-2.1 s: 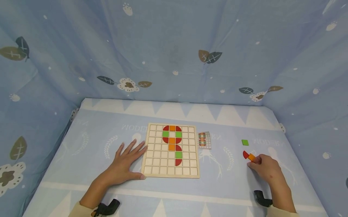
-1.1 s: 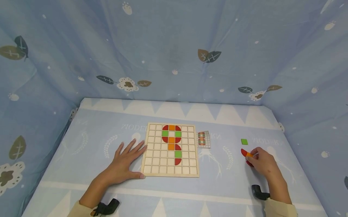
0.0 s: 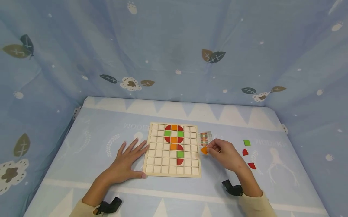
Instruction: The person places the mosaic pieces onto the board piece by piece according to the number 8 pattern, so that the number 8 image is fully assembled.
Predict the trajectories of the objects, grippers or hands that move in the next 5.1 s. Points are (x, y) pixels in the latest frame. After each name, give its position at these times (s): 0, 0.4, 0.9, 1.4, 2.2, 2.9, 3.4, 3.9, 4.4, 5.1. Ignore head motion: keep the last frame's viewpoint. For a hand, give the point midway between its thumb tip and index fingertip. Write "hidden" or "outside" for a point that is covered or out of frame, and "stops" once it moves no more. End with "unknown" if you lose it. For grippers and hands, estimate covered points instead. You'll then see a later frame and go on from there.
orange square tile: (204, 150) (181, 155) (173, 162) stops
red quarter-circle tile: (252, 165) (252, 165) (252, 165) (252, 165) (252, 165) (251, 164) (250, 164) (249, 165) (228, 159) (175, 159)
right hand: (207, 151) (182, 156) (172, 161) (176, 161) (244, 156) (251, 165) (251, 166) (251, 165) (230, 159) (176, 158)

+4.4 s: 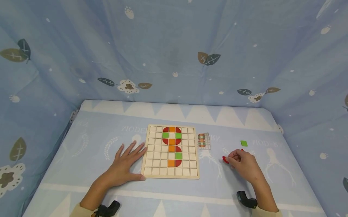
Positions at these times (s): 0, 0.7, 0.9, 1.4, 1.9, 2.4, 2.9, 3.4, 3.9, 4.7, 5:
red quarter-circle tile: (225, 159) (173, 161) (165, 161) stops
green square tile: (244, 143) (244, 143) (244, 143) (244, 143) (244, 143) (244, 143) (244, 143) (243, 143) (243, 143) (238, 141) (230, 140)
right hand: (227, 160) (174, 159) (166, 160) (163, 161) (162, 164) (177, 160) (226, 141) (245, 144) (244, 145) (240, 141) (231, 140)

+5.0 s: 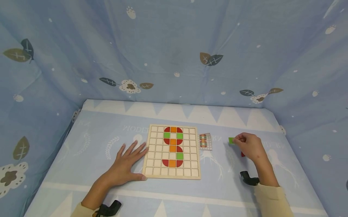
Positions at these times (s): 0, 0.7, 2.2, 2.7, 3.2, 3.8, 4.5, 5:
green square tile: (232, 140) (183, 147) (165, 156) stops
red quarter-circle tile: (243, 154) (243, 154) (243, 154) (243, 154) (243, 154) (244, 153) (243, 157) (216, 146)
right hand: (233, 141) (186, 147) (165, 155) (186, 151) (227, 146) (242, 154) (244, 155) (219, 145)

